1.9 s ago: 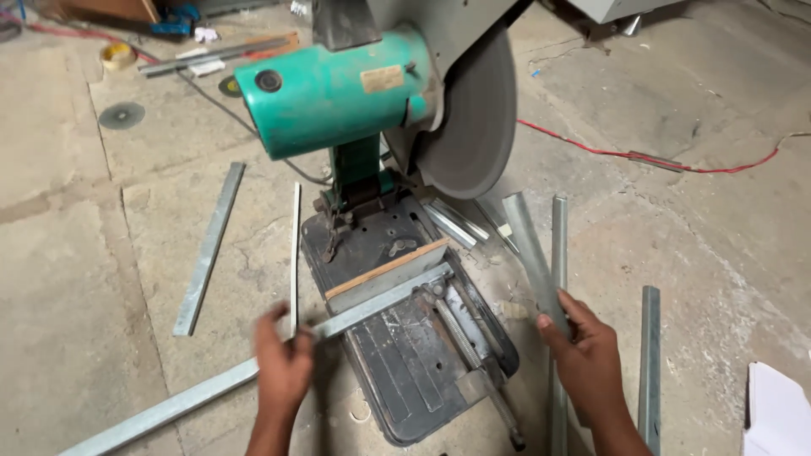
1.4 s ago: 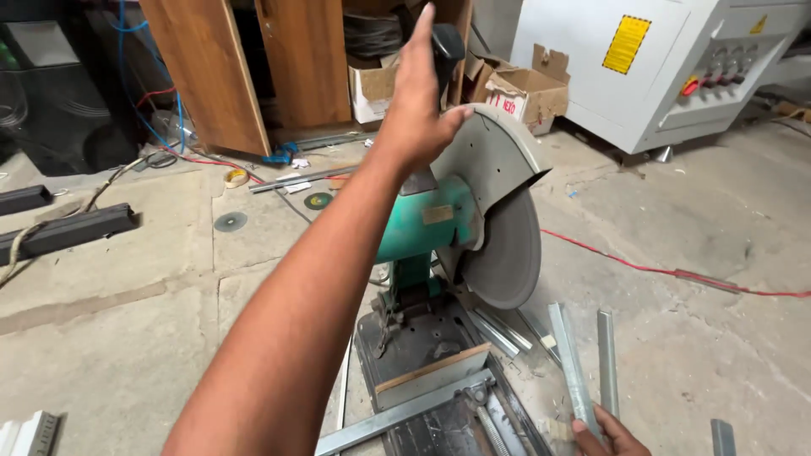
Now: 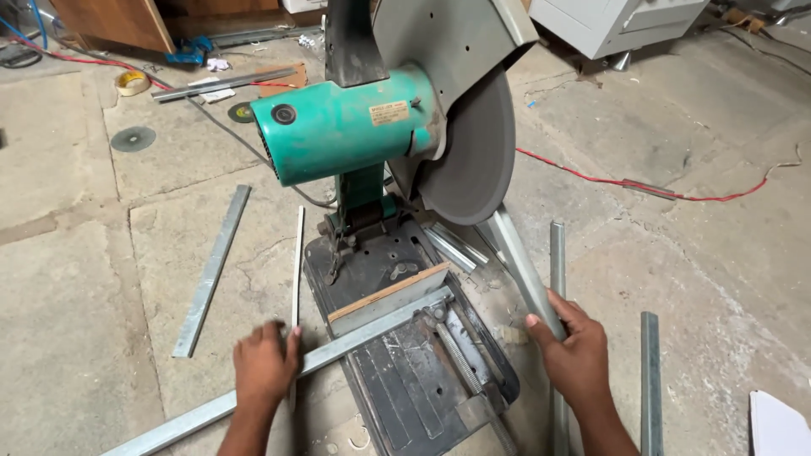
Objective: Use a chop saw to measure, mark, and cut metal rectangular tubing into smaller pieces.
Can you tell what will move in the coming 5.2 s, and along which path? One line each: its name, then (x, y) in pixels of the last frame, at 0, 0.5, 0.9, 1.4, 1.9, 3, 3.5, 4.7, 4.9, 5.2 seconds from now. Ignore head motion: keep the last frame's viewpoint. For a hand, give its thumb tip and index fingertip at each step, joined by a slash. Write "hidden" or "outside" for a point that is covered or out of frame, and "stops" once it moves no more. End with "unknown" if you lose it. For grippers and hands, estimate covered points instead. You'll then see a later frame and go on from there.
short galvanized rectangular metal tube: (544, 308) (552, 307) (544, 310) (543, 304) (536, 301) (547, 287) (538, 287) (557, 306) (542, 316) (575, 316)
left hand: (294, 328)/(279, 325) (296, 335)/(283, 348) (295, 338)/(282, 351) (292, 339)/(281, 353) (291, 340)/(280, 354) (291, 341)/(280, 355) (291, 340)/(281, 354) (291, 338)/(282, 348) (323, 329)/(313, 326) (497, 377)/(474, 320)
right hand: (529, 318)/(540, 288) (547, 324)/(553, 294) (534, 321)/(539, 292) (533, 314)/(546, 282) (535, 313)/(533, 290) (544, 300)/(553, 261) (537, 302)/(545, 266) (561, 326)/(535, 289) (539, 344)/(532, 310) (552, 353)/(510, 319)

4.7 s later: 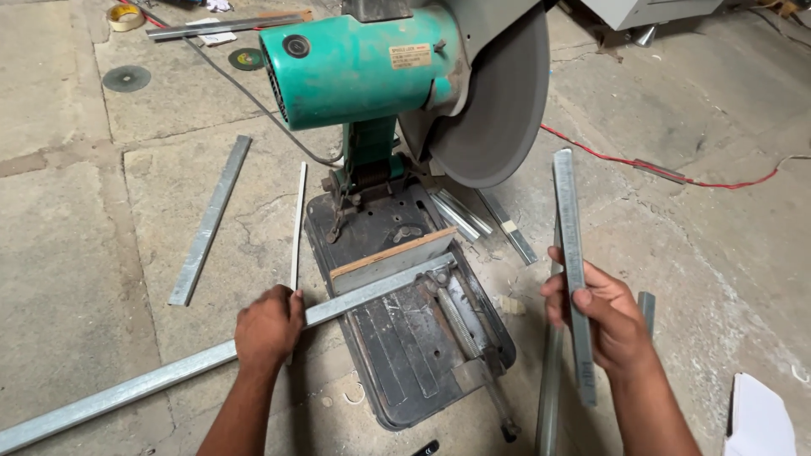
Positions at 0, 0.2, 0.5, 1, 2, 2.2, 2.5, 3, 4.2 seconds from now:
short galvanized rectangular metal tube: (574, 272) (557, 282) (596, 283) (547, 291) (559, 238) (562, 243) (566, 242) (563, 234) (562, 229)
left hand: (296, 291)/(287, 300) (331, 283)/(321, 280) (510, 338)/(491, 281) (513, 376)/(507, 360) (506, 363)/(466, 324) (506, 365)/(466, 330) (505, 367)/(466, 329) (505, 372)/(469, 335) (501, 372)/(465, 337)
right hand: (577, 293)/(551, 255) (551, 309)/(547, 275) (565, 319)/(526, 282) (540, 321)/(568, 280) (537, 249)/(545, 209) (540, 248)/(549, 207) (538, 246)/(555, 202) (550, 244)/(561, 209) (551, 249)/(551, 209)

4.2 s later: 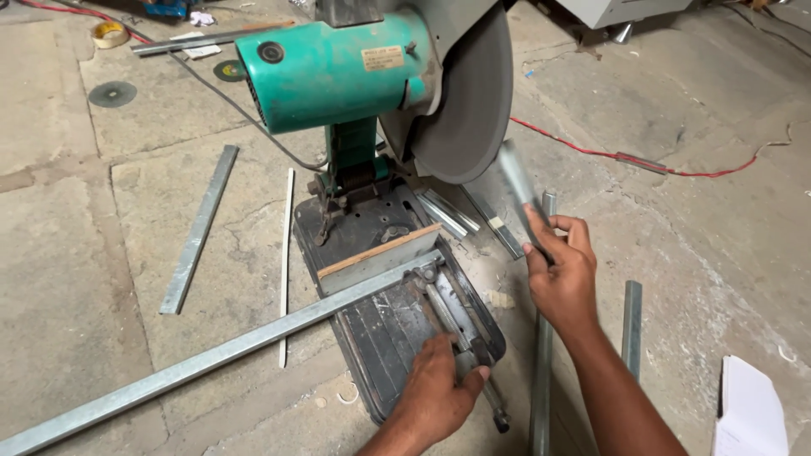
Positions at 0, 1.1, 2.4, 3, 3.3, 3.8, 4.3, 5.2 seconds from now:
short galvanized rectangular metal tube: (536, 225) (500, 338) (537, 284) (534, 266) (540, 271) (533, 295) (523, 260) (531, 291)
left hand: (484, 369)/(449, 337) (453, 268)/(435, 240) outside (390, 287)/(391, 278) (395, 290)/(396, 283) (392, 292)/(394, 284) (394, 297)/(396, 289) (396, 305)/(396, 296)
right hand: (527, 246)/(524, 207) (507, 376)/(494, 328) (530, 301)/(547, 278) (515, 269)/(530, 235) (518, 275)/(532, 239) (520, 298)/(527, 261) (502, 263)/(519, 229) (512, 293)/(532, 259)

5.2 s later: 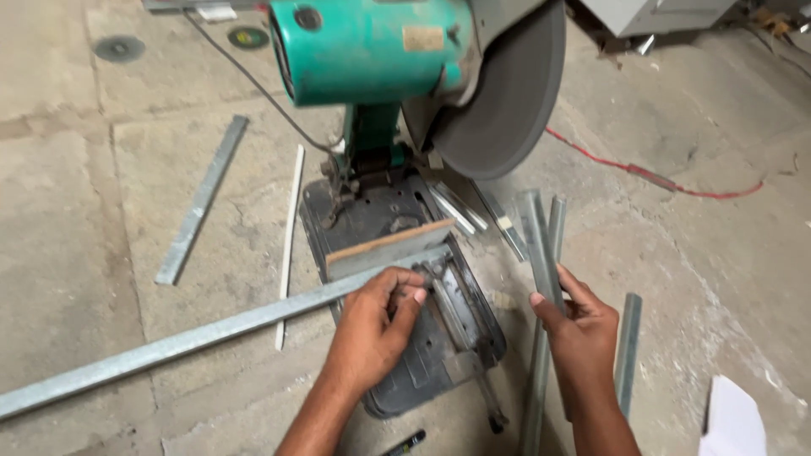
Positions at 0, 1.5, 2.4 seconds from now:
short galvanized rectangular metal tube: (550, 294) (547, 261) (530, 238)
left hand: (420, 295)/(418, 286) (433, 306)/(430, 297) (437, 314)/(434, 303)
right hand: (531, 294)/(553, 262) (552, 235)/(532, 251) (532, 222)/(509, 233)

